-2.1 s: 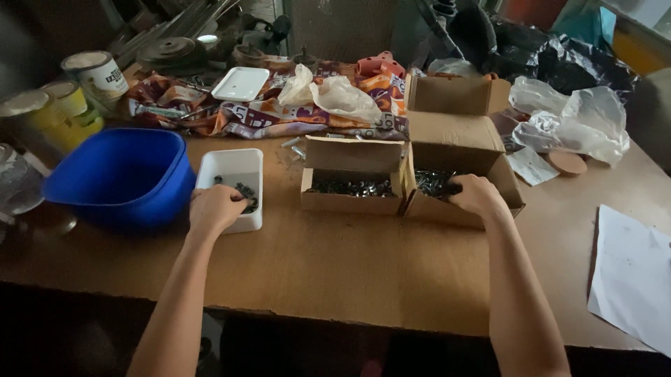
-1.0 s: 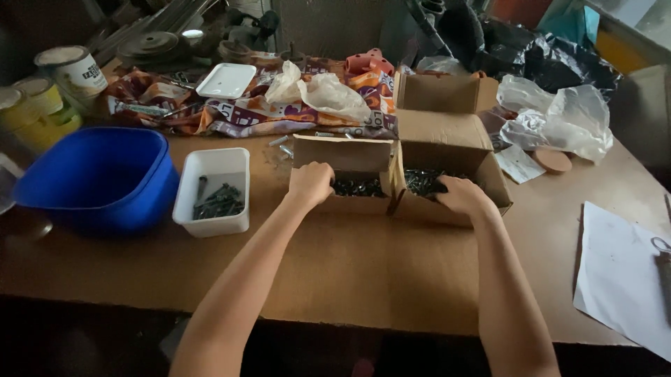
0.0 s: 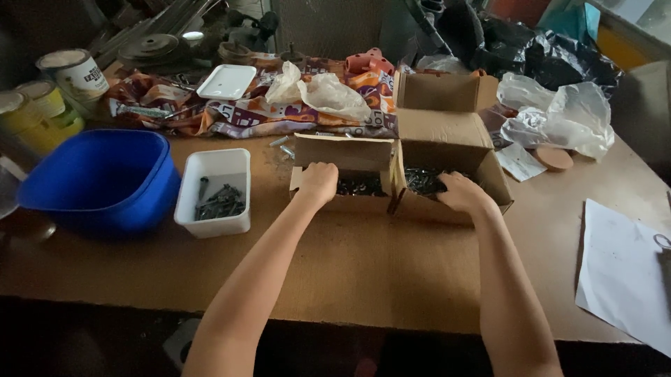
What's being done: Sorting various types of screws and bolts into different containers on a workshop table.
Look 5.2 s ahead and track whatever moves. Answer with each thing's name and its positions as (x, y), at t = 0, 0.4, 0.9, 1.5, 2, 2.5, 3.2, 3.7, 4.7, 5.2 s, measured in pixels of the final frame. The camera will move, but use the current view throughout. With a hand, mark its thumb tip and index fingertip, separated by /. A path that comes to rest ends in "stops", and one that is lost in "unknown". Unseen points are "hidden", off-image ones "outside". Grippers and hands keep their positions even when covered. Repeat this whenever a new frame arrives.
small metal sleeve nut: hidden hidden (331, 169) (336, 172) (332, 169) (345, 177) (349, 180) (352, 182) stops
long silver bolt: hidden hidden hidden hidden (446, 167) (364, 183) (363, 184) (358, 189) (368, 184) (365, 185)
left hand: (323, 185)/(326, 190) (333, 184)/(334, 187) (335, 170)/(334, 166) (340, 174)/(336, 167) (337, 173)/(335, 161) (350, 181)/(349, 169) (350, 180)/(350, 169) (349, 186)/(357, 177) (361, 194)/(363, 184) (358, 187)/(358, 180)
right hand: (438, 194)/(438, 181) (442, 191)/(438, 181) (441, 191)/(441, 190) (446, 189)/(439, 183) (444, 164)/(440, 155) (366, 194)/(369, 183) (368, 191)/(369, 185) (368, 202)/(364, 197) (374, 184)/(375, 179) (372, 189)/(371, 179)

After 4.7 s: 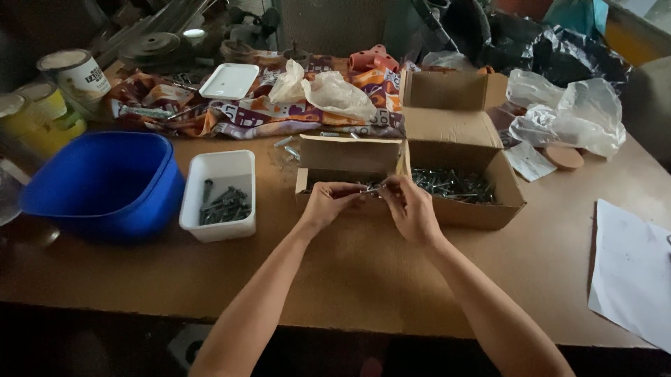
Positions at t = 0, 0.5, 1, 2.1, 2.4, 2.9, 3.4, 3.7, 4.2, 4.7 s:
right hand: (380, 189)/(382, 183) (379, 194)/(377, 184) (379, 193)/(377, 183) (379, 193)/(378, 192) (384, 192)/(382, 204) (376, 198)/(378, 199) (381, 194)/(381, 204) (386, 193)/(384, 203) (376, 194)/(377, 193) (383, 195)/(383, 205)

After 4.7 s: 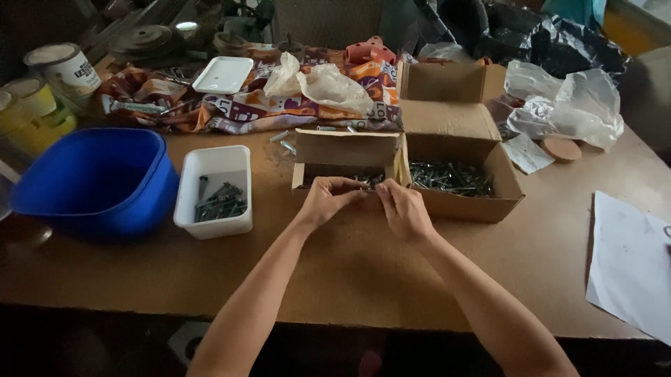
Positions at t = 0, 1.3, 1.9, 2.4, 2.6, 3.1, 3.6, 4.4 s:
small metal sleeve nut: (364, 187) (364, 185) (364, 184) (365, 185) (368, 186) (379, 189) (502, 211) (543, 275)
long silver bolt: (372, 190) (370, 186) (370, 185) (371, 185) (376, 186) (390, 190) (515, 214) (553, 284)
left hand: (366, 193)/(367, 184) (367, 193)/(367, 183) (366, 190)/(366, 183) (365, 193)/(364, 183) (367, 191)/(365, 185) (377, 200)/(380, 191) (503, 225)/(511, 205) (549, 288)/(555, 276)
right hand: (382, 188)/(382, 199) (375, 188)/(376, 194) (374, 192)/(374, 185) (374, 191)/(376, 187) (382, 201)/(379, 181) (393, 195)/(392, 189) (522, 219)/(524, 208) (564, 292)/(552, 284)

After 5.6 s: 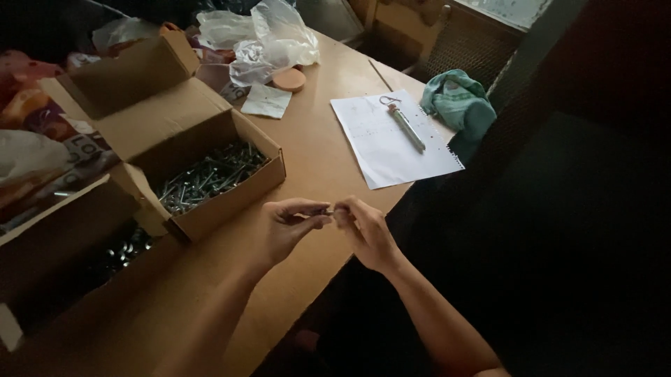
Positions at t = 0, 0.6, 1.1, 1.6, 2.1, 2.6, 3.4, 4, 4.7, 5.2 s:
small metal sleeve nut: (318, 213) (321, 214) (325, 217) (324, 216) (324, 218) (330, 221) (324, 222) hidden hidden hidden
left hand: (331, 219)/(330, 204) (335, 221)/(333, 204) (336, 225)/(336, 208) (335, 222)/(335, 207) (336, 226)/(334, 211) (338, 229)/(339, 212) (336, 231)/(337, 212) (324, 224)/(334, 217) (317, 220)/(328, 216) (316, 218)/(327, 214)
right hand: (339, 210)/(336, 218) (341, 211)/(337, 221) (344, 205)/(344, 229) (344, 210)/(339, 218) (342, 209)/(343, 231) (343, 210)/(343, 233) (339, 209)/(344, 245) (337, 205)/(343, 236) (331, 220)/(333, 205) (329, 210)/(322, 215)

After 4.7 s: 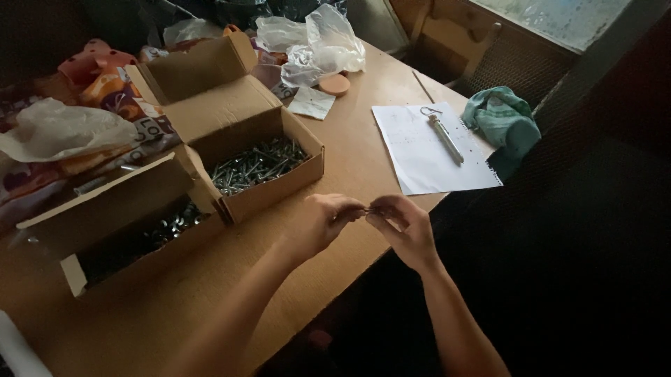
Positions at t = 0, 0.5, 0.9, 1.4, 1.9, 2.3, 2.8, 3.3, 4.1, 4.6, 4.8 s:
long silver bolt: (367, 210) (364, 207) (362, 206) (341, 209) (270, 224) (230, 237) (185, 230) (183, 233) stops
left hand: (357, 214)/(367, 212) (356, 212)/(367, 209) (354, 208)/(362, 205) (333, 214)/(341, 209) (261, 235)/(270, 223) (214, 254)/(225, 238) (173, 254)/(181, 236) (174, 249)/(177, 238) (163, 250)/(168, 242) (168, 255)/(174, 236) (172, 258)/(181, 258)
right hand: (368, 217)/(372, 204) (368, 207)/(360, 211) (372, 200)/(361, 215) (345, 218)/(344, 208) (273, 237)/(271, 215) (236, 239)/(232, 232) (190, 217)/(194, 228) (203, 228)/(181, 221) (198, 236)/(184, 225) (204, 230)/(187, 224) (199, 234)/(185, 227)

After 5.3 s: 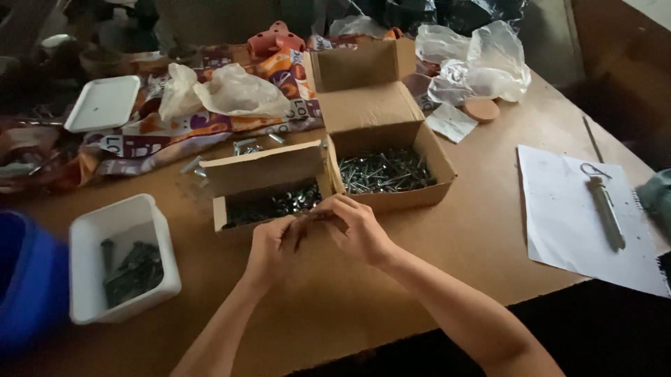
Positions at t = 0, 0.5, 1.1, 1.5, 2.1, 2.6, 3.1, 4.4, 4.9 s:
long silver bolt: (305, 216) (123, 245) hidden hidden hidden hidden hidden hidden hidden
small metal sleeve nut: hidden hidden hidden hidden (278, 196) (287, 197) (295, 200) stops
left hand: (301, 229)/(302, 238) (127, 241)/(117, 245) (270, 205)/(270, 198) (268, 209)/(268, 217) (283, 199)/(286, 189) (283, 195)/(289, 192) (297, 203)/(299, 198) (293, 204)/(294, 197) (295, 200)/(294, 195)
right hand: (324, 221)/(315, 212) (366, 166)/(368, 159) (391, 186)/(374, 173) (386, 185)/(379, 174) (361, 167)/(360, 162) (323, 215)/(323, 206) (314, 221)/(312, 218) (320, 217)/(317, 214) (315, 219)/(319, 218)

